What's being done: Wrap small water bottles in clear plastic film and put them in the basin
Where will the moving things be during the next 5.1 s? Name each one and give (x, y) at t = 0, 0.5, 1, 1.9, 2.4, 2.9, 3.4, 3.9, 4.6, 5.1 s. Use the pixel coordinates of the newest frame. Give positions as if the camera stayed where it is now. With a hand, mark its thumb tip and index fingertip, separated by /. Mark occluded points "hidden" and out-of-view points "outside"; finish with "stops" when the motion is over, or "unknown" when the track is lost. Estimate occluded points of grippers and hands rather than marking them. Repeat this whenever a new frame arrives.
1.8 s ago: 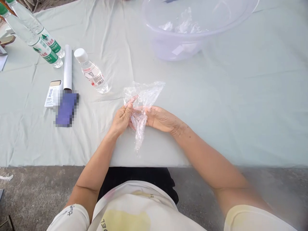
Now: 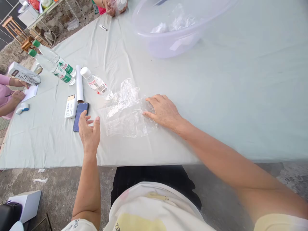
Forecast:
clear plastic film sheet: (129, 114) (135, 113) (146, 108) (137, 120) (135, 120) (142, 115) (143, 116) (143, 119) (141, 124) (140, 123)
small red-label water bottle: (98, 85) (98, 85) (98, 85) (98, 85) (98, 85) (108, 109) (118, 124) stops
left hand: (98, 118)/(87, 111) (133, 128)/(126, 109) (137, 135)/(129, 110) (128, 143)/(123, 115) (104, 97)/(89, 86) (106, 101)/(108, 109) (120, 117)/(112, 126) (111, 120)/(111, 113) (117, 145)/(117, 150) (116, 146)/(117, 151)
right hand: (142, 112)/(145, 102) (152, 100)/(157, 102) (196, 104)/(197, 106) (161, 135)/(152, 109) (161, 133)/(152, 109) (160, 133)/(152, 110) (162, 133)/(154, 111) (172, 105)/(171, 96) (110, 109)/(114, 108) (114, 105)/(115, 105)

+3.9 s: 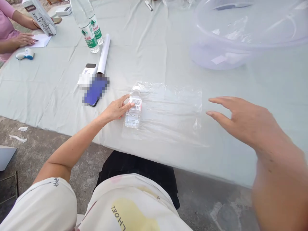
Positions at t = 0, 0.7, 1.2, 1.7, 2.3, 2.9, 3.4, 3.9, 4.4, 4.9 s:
clear plastic film sheet: (164, 114) (158, 119) (158, 117) (155, 117) (156, 119) (171, 109) (179, 103) (177, 110) (178, 104) (180, 105)
small red-label water bottle: (134, 109) (133, 109) (134, 110) (134, 109) (134, 113) (149, 108) (166, 107) (166, 104) (165, 105) (170, 105)
left hand: (135, 103)/(131, 97) (126, 130)/(124, 135) (125, 131)/(124, 136) (125, 131)/(123, 136) (129, 130)/(130, 134) (160, 139)/(160, 134) (189, 151)/(185, 134) (187, 147)/(188, 133) (187, 140)/(198, 127) (154, 117)/(169, 114)
right hand: (209, 111)/(205, 103) (133, 92)/(136, 92) (137, 89)/(138, 90) (132, 84)/(132, 82) (128, 109)/(130, 112) (158, 102)/(150, 109) (178, 99)/(169, 101) (172, 86)/(175, 100) (196, 114)/(203, 111) (214, 113)/(211, 116)

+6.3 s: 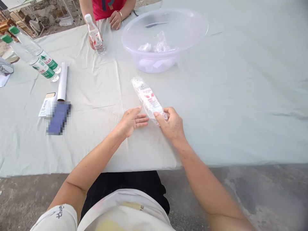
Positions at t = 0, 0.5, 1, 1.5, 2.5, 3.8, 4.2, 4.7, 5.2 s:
clear plastic film sheet: (148, 100) (132, 105) (116, 110) (110, 118) (96, 86) (94, 62) (94, 62) (94, 62) hidden
small red-label water bottle: (149, 101) (132, 108) (116, 111) (111, 118) (97, 85) (95, 63) (95, 63) (95, 63) hidden
clear plastic film sheet: hidden hidden hidden hidden hidden hidden (110, 81) (99, 111) (109, 117)
left hand: (142, 105)/(141, 111) (134, 122)/(132, 115) (107, 135)/(106, 113) (104, 132)/(102, 113) (84, 116)/(92, 107) (101, 117)/(105, 116) (94, 114)/(104, 114) (91, 114)/(95, 114) (101, 119)/(106, 118)
right hand: (154, 113)/(160, 114) (150, 114)/(148, 117) (140, 101)/(134, 110) (114, 104)/(113, 107) (92, 69)/(98, 66) unknown

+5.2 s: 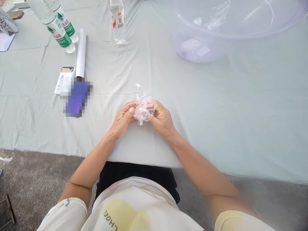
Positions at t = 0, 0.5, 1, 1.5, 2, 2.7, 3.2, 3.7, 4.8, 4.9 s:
clear plastic film sheet: (143, 108) (127, 102) (138, 116) (137, 107) (146, 111) (139, 109) (140, 103) (143, 106) (141, 105) (140, 107)
left hand: (137, 108)/(139, 107) (115, 97)/(113, 99) (136, 108)/(132, 110) (120, 99)/(119, 104) (132, 107)/(130, 110) (125, 100)/(124, 107) (135, 110)/(130, 106) (120, 103)/(119, 106) (111, 106)/(109, 106) (111, 106)/(109, 107)
right hand: (140, 114)/(141, 113) (145, 111)/(151, 110) (135, 117)/(142, 119) (156, 99)/(157, 106) (161, 96)/(162, 105) (154, 102)/(158, 100) (158, 96)/(162, 101) (167, 97)/(171, 98) (172, 94)/(165, 105) (164, 99)/(161, 106)

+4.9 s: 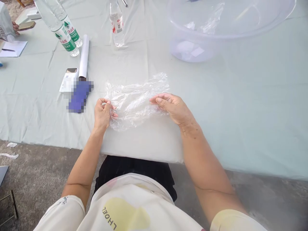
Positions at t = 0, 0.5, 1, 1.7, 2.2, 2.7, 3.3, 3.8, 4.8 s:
clear plastic film sheet: (136, 103) (144, 104) (140, 104) (148, 104) (150, 110) (142, 110) (134, 110) (139, 105) (138, 106)
small red-label water bottle: (117, 24) (117, 24) (117, 24) (117, 24) (117, 24) (117, 24) (128, 84) (133, 100) (125, 104)
left hand: (110, 102)/(108, 103) (103, 103)/(103, 106) (114, 109)/(110, 105) (137, 126)/(140, 104) (135, 135)/(139, 106) unknown
right hand: (156, 93)/(155, 101) (164, 95)/(163, 99) (165, 98)/(164, 101) (170, 102)/(172, 104) (158, 87)/(156, 87) (117, 35)/(127, 18) (127, 68)/(126, 76) (131, 95)/(133, 99) (142, 125)/(143, 117)

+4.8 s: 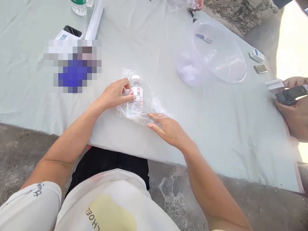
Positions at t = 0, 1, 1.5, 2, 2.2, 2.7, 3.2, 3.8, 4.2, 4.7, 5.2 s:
clear plastic film sheet: (143, 104) (151, 119) (149, 113) (149, 118) (147, 114) (146, 116) (142, 117) (147, 121) (151, 124) (156, 122) (154, 124)
small red-label water bottle: (135, 98) (136, 96) (136, 96) (134, 97) (131, 96) (132, 98) (130, 98) (131, 100) (140, 107) (149, 113) (148, 114)
left hand: (134, 98)/(129, 91) (116, 114)/(115, 121) (109, 115)/(113, 111) (113, 116)/(118, 117) (110, 115)/(113, 118) (104, 122)/(109, 122) (106, 115)/(98, 117) (121, 117)/(120, 120) (134, 129)/(140, 132) (149, 146)/(152, 146) (151, 152)/(154, 149)
right hand: (149, 123)/(146, 116) (162, 124)/(162, 115) (176, 113)/(176, 113) (142, 107)/(128, 99) (139, 103)/(122, 99) (139, 106)/(122, 98) (124, 80)/(120, 80) (136, 82)/(137, 88) (159, 94)/(150, 97) (183, 100)/(173, 97) (163, 115)/(153, 110)

